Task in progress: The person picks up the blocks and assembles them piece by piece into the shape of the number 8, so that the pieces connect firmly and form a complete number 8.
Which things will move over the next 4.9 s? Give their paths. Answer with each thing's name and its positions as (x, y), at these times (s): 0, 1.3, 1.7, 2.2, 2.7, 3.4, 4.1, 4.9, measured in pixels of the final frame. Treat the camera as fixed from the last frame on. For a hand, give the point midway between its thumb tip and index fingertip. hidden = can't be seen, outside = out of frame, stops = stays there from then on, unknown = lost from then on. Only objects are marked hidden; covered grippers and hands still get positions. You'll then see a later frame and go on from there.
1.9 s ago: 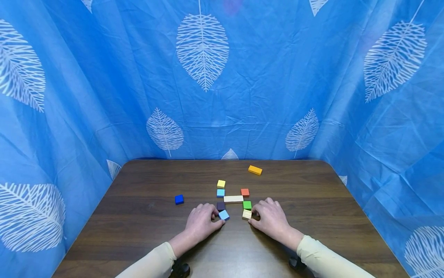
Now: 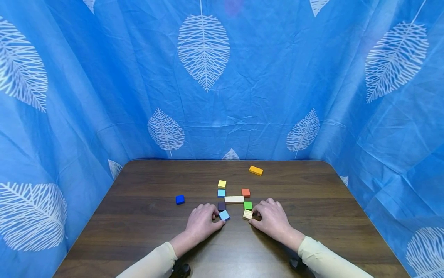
yellow block with red stripes: hidden (279, 226) (279, 226) (279, 226) (279, 225) (279, 225) (275, 225) (240, 224)
right hand: (254, 220) (279, 217) (283, 224) (285, 226) (286, 226) (286, 225) (282, 226) (248, 226)

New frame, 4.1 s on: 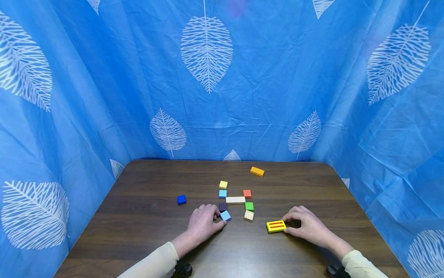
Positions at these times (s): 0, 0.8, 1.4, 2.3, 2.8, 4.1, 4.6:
yellow block with red stripes: (276, 226) (241, 224) (238, 224) stops
right hand: (284, 228) (250, 227) (247, 227) (245, 226) (244, 226) (247, 224) (255, 219)

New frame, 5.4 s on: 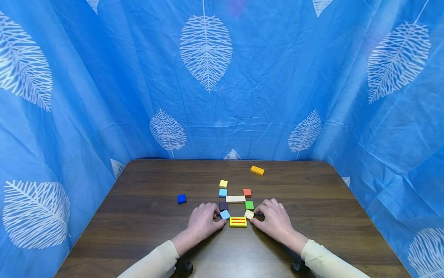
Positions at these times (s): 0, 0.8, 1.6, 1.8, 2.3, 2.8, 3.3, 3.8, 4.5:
right hand: (255, 219) (254, 219) (245, 225) (245, 225) (245, 225) (251, 217) (261, 206) (258, 198) (253, 189)

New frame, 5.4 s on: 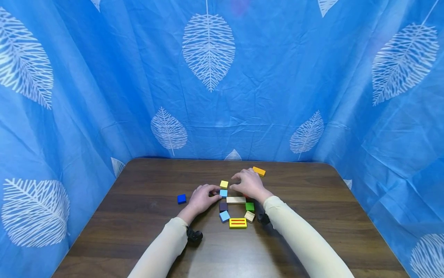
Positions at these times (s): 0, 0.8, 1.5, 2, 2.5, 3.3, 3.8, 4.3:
yellow square block: (224, 184) (224, 184) (226, 181) (242, 179) (245, 185) stops
right hand: (232, 185) (228, 186) (230, 182) (247, 181) (249, 185) stops

